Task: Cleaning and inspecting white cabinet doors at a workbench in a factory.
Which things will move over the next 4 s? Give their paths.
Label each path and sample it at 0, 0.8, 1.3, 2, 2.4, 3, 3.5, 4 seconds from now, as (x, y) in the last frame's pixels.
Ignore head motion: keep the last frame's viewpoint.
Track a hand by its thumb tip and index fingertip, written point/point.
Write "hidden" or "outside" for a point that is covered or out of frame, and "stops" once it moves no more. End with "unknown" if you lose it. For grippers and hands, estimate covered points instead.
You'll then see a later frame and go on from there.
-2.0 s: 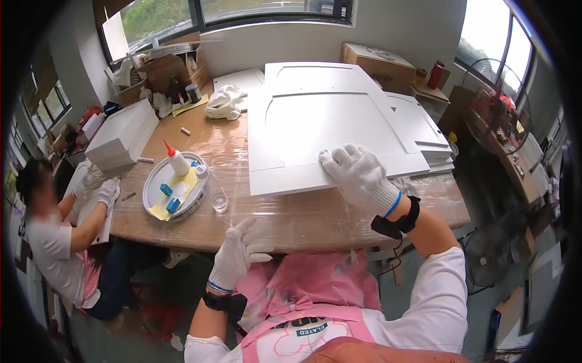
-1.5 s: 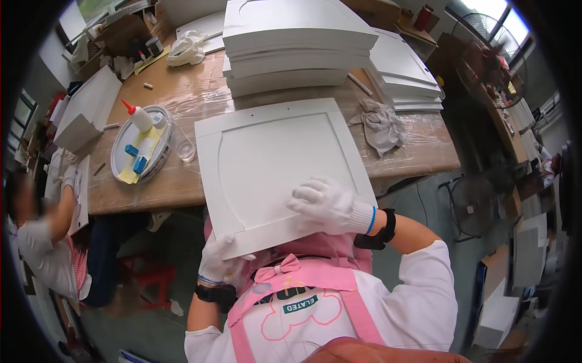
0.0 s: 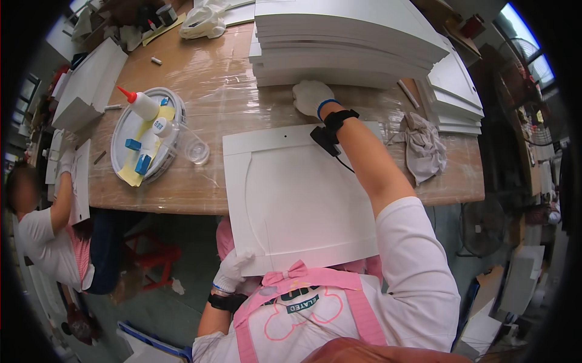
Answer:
white cabinet door with arched panel: (305, 200) (302, 199) (295, 196) stops
thin metal scraper blade: hidden (402, 121) (373, 135) (372, 136) (372, 136) (370, 138) (371, 139) (375, 136)
left hand: (246, 253)/(252, 247) (235, 248)/(240, 241) (230, 234)/(219, 228) stops
right hand: (299, 100)/(300, 99) (401, 124)/(394, 119) (379, 143)/(376, 131) stops

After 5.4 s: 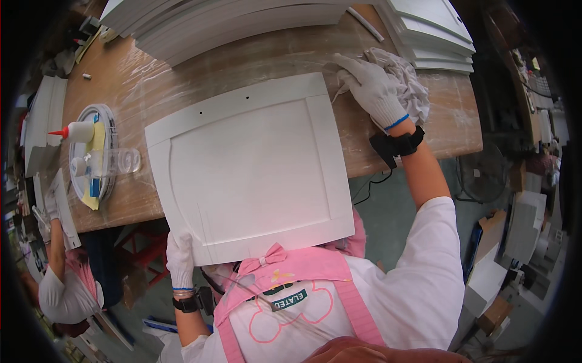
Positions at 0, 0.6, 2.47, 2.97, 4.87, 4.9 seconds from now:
white cabinet door with arched panel: (248, 172) (247, 163) (247, 149) (268, 145) stops
thin metal scraper blade: (335, 67) (350, 131) (361, 173) (373, 182) (372, 172) (369, 172)
left hand: (184, 233)/(181, 225) (170, 224)/(178, 220) (164, 207)/(172, 204) (190, 211)/(199, 203) (204, 213)/(209, 203) (203, 213)/(209, 203)
right hand: (342, 72)/(338, 58) (367, 135)/(361, 133) (362, 190)/(360, 178) (374, 191)/(378, 191) (371, 186)/(375, 165) (370, 186)/(374, 166)

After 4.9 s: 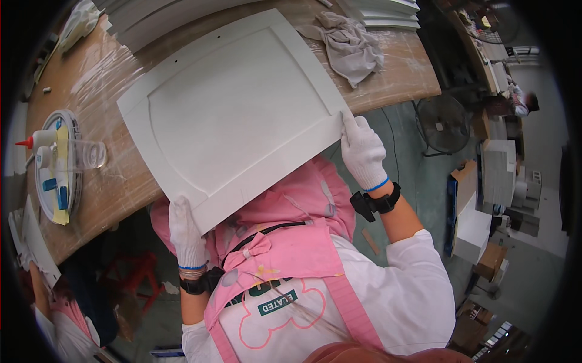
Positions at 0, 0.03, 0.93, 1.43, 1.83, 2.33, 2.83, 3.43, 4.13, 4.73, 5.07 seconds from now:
white cabinet door with arched panel: (232, 116) (232, 116) (231, 116) (234, 114) (232, 116) (227, 118) (216, 118) (219, 103) (211, 107) stops
thin metal scraper blade: (343, 119) (340, 119) (335, 121) (327, 125) (297, 138) (256, 170) (216, 204) (224, 138) (221, 148) stops
left hand: (179, 198)/(183, 188) (179, 197)/(183, 188) (178, 198)/(184, 190) (176, 196)/(182, 186) (178, 194)/(183, 186) (192, 220)/(199, 202) (181, 236)/(187, 220) (185, 231)/(192, 214) (182, 234)/(194, 216) stops
right hand: (345, 133)/(345, 112) (345, 133)/(344, 113) (338, 136)/(339, 114) (333, 141)/(334, 118) (306, 155)/(301, 129) (260, 185)/(248, 163) (233, 203)/(212, 199) (232, 139)/(218, 128) (233, 154)/(218, 141) stops

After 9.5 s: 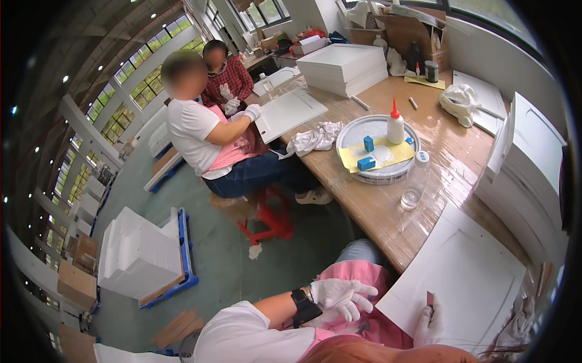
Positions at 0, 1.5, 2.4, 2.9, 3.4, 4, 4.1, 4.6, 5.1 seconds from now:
white cabinet door with arched panel: (459, 277) (460, 283) (458, 288) stops
thin metal scraper blade: (430, 299) (427, 298) (436, 316) (427, 316) (411, 301) (406, 303) (405, 304) (404, 300) (407, 299)
left hand: (357, 280)/(373, 290) (357, 286)/(371, 294) (374, 290)/(382, 304) (374, 296)/(381, 307) (380, 302)/(384, 309) stops
right hand: (428, 308)/(434, 294) (428, 309)/(432, 295) (433, 328)/(438, 314) (426, 326)/(431, 315) (410, 316)/(416, 300) (408, 323)/(411, 303) (408, 323)/(411, 303) (411, 315)/(412, 297) (411, 317)/(414, 297)

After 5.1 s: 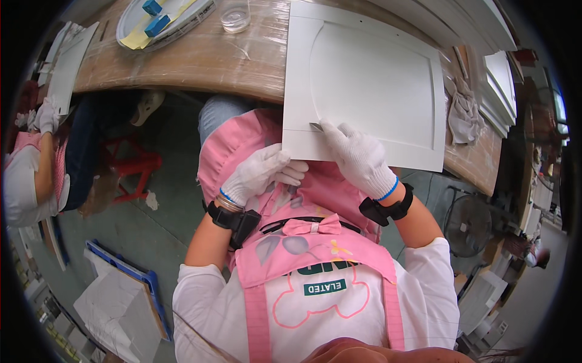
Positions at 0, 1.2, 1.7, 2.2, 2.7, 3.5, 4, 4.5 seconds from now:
white cabinet door with arched panel: (368, 86) (368, 87) (369, 85) (370, 86) (374, 87) (348, 98) (352, 98) (356, 103)
thin metal scraper blade: (316, 127) (308, 134) (325, 124) (313, 114) (330, 114) (298, 20) outside outside
left hand: (285, 151)/(300, 158) (286, 151)/(302, 159) (284, 152)/(299, 157) (287, 156)/(302, 161) (292, 153)/(302, 160) (292, 169)/(300, 170) (284, 165)/(297, 163) (271, 156)/(282, 144)
right hand: (338, 144)/(323, 121) (332, 152)/(317, 128) (344, 136)/(334, 121) (335, 131)/(327, 117) (345, 120)/(342, 114) (309, 27)/(312, 26) (387, 32)/(388, 19) (452, 103)/(463, 97)

